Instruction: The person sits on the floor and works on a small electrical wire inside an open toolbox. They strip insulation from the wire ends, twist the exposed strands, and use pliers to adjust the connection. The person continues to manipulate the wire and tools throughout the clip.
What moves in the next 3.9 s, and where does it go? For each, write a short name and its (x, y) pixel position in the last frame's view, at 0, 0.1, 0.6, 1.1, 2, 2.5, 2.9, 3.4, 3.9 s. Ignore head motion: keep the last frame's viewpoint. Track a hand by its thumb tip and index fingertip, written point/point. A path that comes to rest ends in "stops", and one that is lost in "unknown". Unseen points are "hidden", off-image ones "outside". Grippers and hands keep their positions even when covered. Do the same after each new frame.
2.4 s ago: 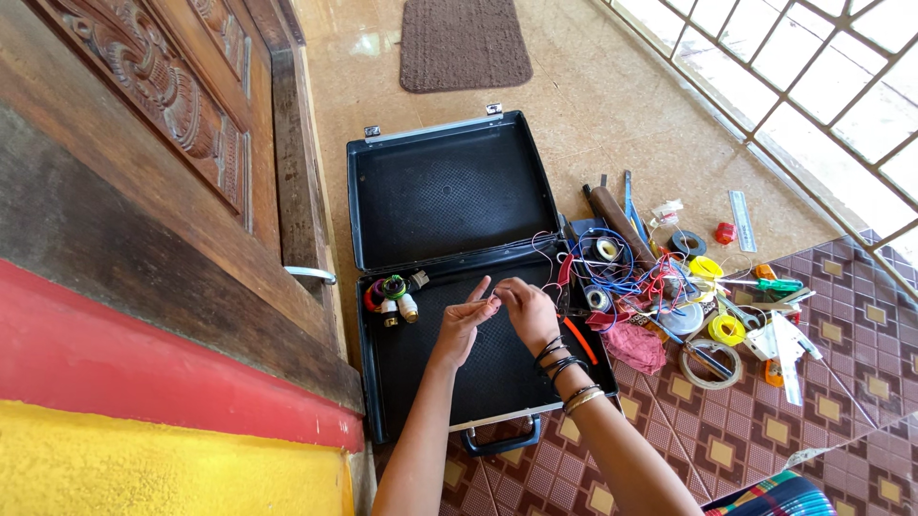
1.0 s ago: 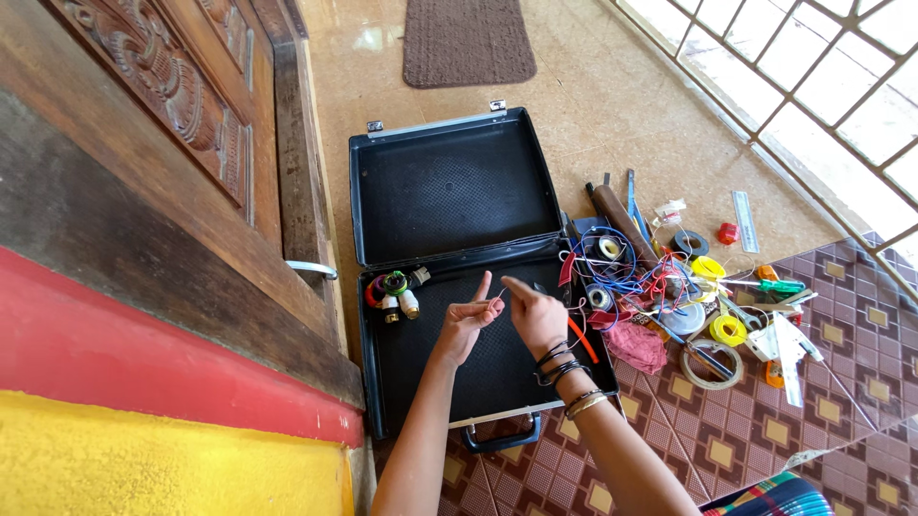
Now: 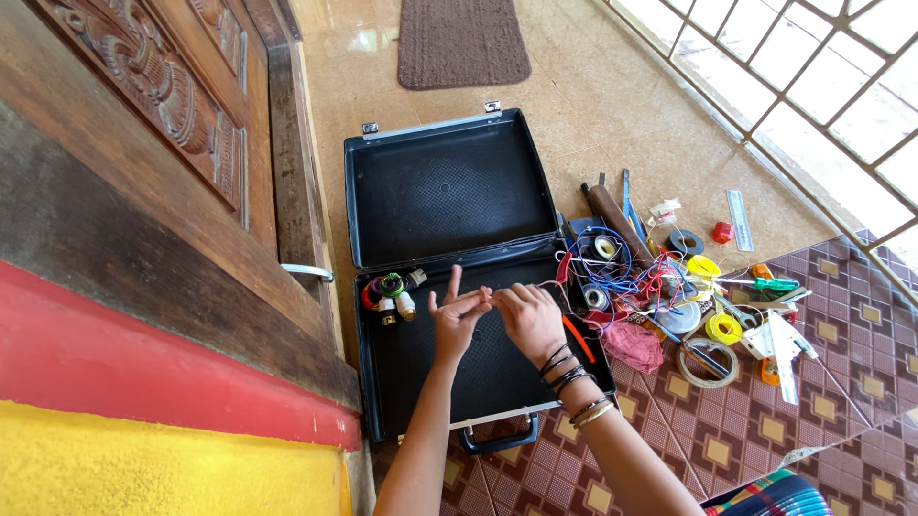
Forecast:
thin pink wire coil: (485, 295) (495, 298) (504, 296) (505, 305) (477, 291) (507, 317) (512, 315) (482, 295) (495, 299)
left hand: (492, 304)/(492, 297) (499, 309)/(500, 303) (501, 311)/(506, 305) (502, 309)/(505, 302) (470, 291)/(475, 288) (504, 322)/(509, 317) (502, 308)/(504, 304) (474, 289)/(476, 288) (490, 299)/(495, 297)
right hand: (498, 301)/(499, 299) (504, 299)/(502, 295) (506, 293)/(503, 295) (509, 300)/(508, 296) (533, 291)/(534, 278) (522, 318)/(510, 305) (514, 307)/(508, 299) (521, 320)/(508, 299) (502, 313)/(501, 299)

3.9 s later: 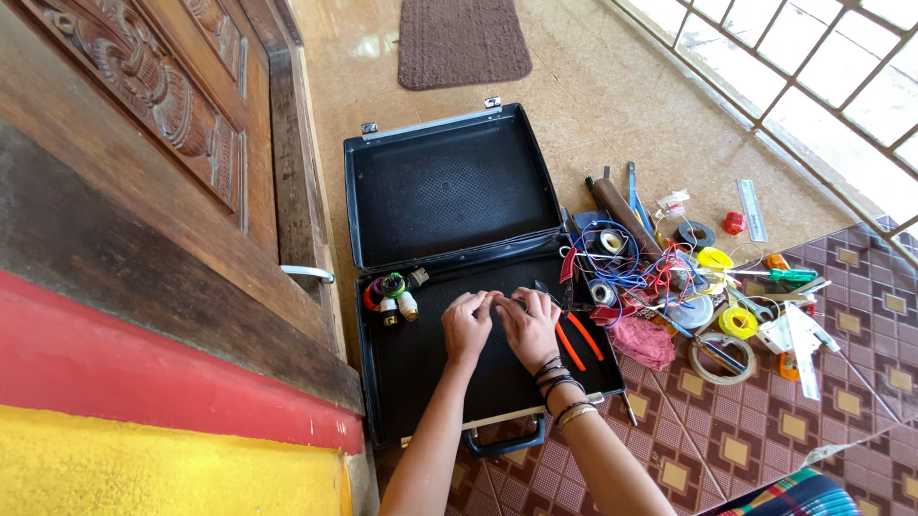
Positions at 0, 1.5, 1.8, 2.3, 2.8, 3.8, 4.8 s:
thin pink wire coil: (492, 297) (493, 301) (491, 301) (480, 300) (466, 297) (491, 301) (513, 306)
left hand: (487, 296)/(492, 294) (482, 302)/(492, 296) (479, 304)/(489, 299) (463, 300)/(472, 294) (450, 297)/(453, 289) (481, 304)/(489, 298) (499, 302)/(506, 298)
right hand: (499, 311)/(498, 297) (499, 319)/(499, 309) (492, 326)/(498, 324) (490, 330)/(499, 333) (486, 334)/(491, 334) (498, 319)/(500, 297) (517, 305)/(511, 300)

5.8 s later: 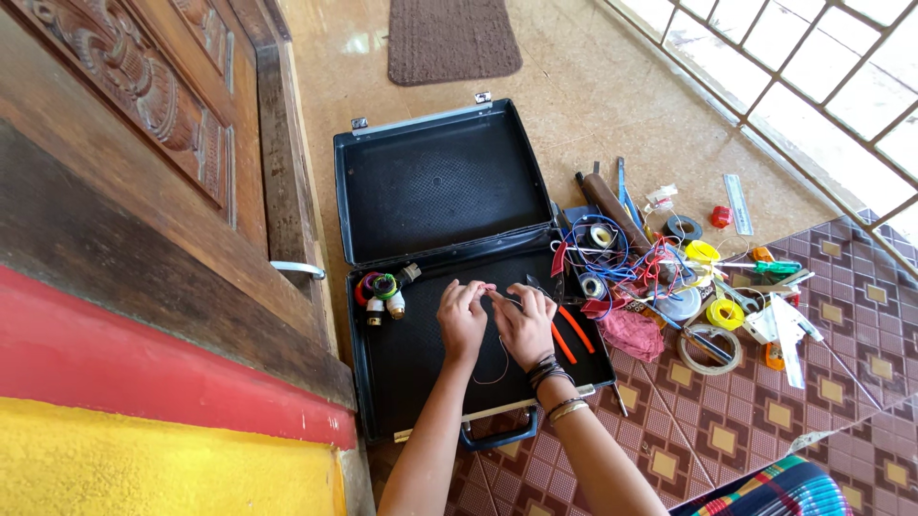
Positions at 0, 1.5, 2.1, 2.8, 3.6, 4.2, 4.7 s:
thin pink wire coil: (489, 290) (474, 288) (449, 285) (481, 289) (478, 293) (508, 305) (507, 301)
left hand: (480, 288)/(488, 285) (461, 289)/(469, 286) (437, 290)/(438, 282) (472, 291)/(480, 286) (465, 294)/(471, 284) (502, 301)/(506, 302) (498, 302)/(507, 300)
right hand: (495, 308)/(492, 292) (493, 313)/(495, 315) (512, 297)/(519, 311) (485, 330)/(480, 298) (495, 309)/(494, 304) (510, 294)/(508, 292) (513, 306)/(506, 292)

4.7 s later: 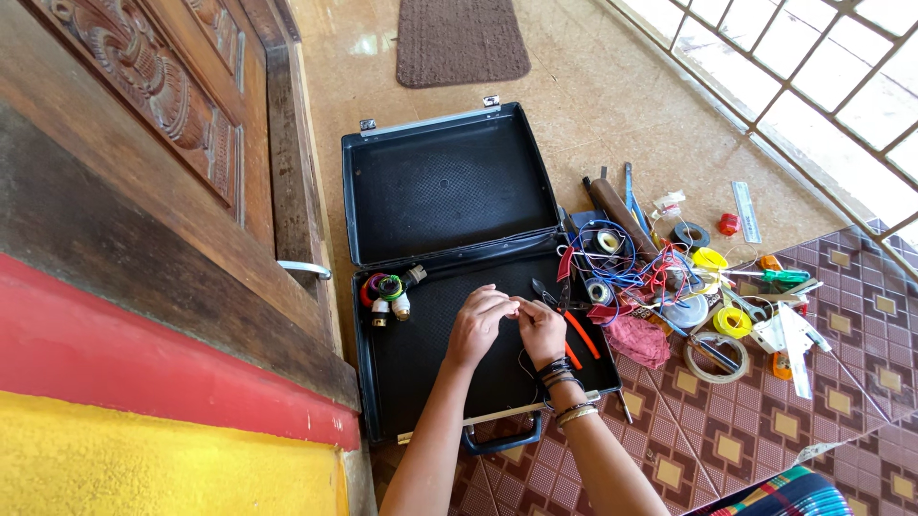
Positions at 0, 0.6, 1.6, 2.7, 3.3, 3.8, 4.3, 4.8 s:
thin pink wire coil: (515, 305) (498, 303) (506, 295) (510, 305) (501, 303) (476, 289) (464, 289) (450, 286)
left hand: (506, 306)/(516, 305) (494, 294)/(494, 291) (503, 298)/(504, 291) (504, 301)/(505, 296) (497, 298)/(499, 293) (467, 281)/(468, 281) (451, 284)/(453, 282) (440, 284)/(442, 283)
right hand: (521, 310)/(514, 296) (499, 315)/(501, 306) (510, 305)/(512, 304) (515, 302)/(518, 277) (503, 314)/(498, 298) (514, 306)/(515, 296) (528, 308)/(521, 310) (509, 303)/(512, 306)

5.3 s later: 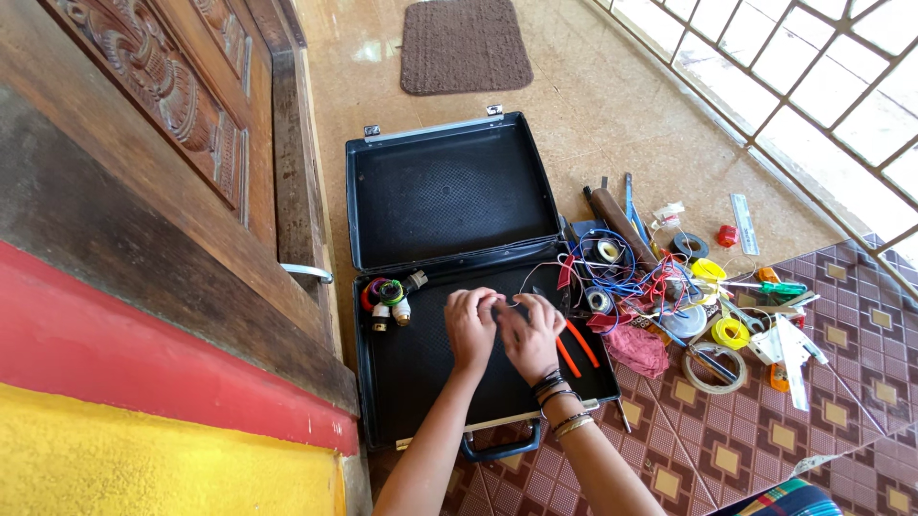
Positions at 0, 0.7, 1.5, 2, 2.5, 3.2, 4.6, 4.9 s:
thin pink wire coil: (499, 300) (513, 302) (511, 307) (507, 307) (475, 300) (442, 290) (503, 297) (504, 294)
red flat strap: (565, 272) (565, 272) (565, 272) (527, 283) (467, 280) (464, 281) (677, 277) (692, 282)
left hand: (494, 296)/(492, 295) (503, 303)/(507, 297) (505, 304)/(506, 301) (499, 298)/(502, 295) (463, 292)/(465, 287) (433, 284)/(437, 283) (495, 290)/(495, 289) (496, 288)/(497, 288)
right hand: (503, 319)/(500, 303) (515, 310)/(516, 307) (522, 315)/(513, 291) (510, 312)/(503, 297) (520, 316)/(511, 314) (496, 330)/(497, 305) (682, 296)/(685, 266) (525, 304)/(524, 299)

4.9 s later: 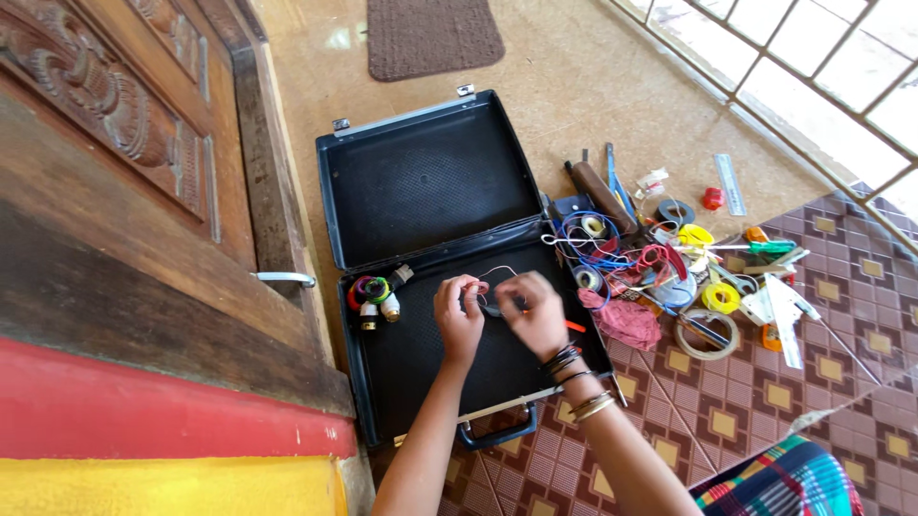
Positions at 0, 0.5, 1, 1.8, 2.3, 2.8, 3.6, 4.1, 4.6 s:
thin pink wire coil: (482, 288) (492, 285) (497, 289) (489, 289) (495, 297) (492, 300) (501, 274) (504, 272) (510, 281)
left hand: (474, 283)/(475, 282) (485, 283)/(485, 283) (485, 290)/(489, 287) (479, 284)/(481, 282) (489, 293)/(493, 288) (486, 293)/(489, 292) (499, 272)/(500, 263) (498, 268)/(496, 261) (508, 274)/(511, 273)
right hand: (503, 297)/(502, 291) (494, 296)/(494, 285) (502, 297)/(498, 293) (502, 298)/(505, 269) (496, 299)/(511, 265) (502, 298)/(503, 276) (502, 260)/(501, 254) (507, 268)/(506, 271) (518, 277)/(525, 279)

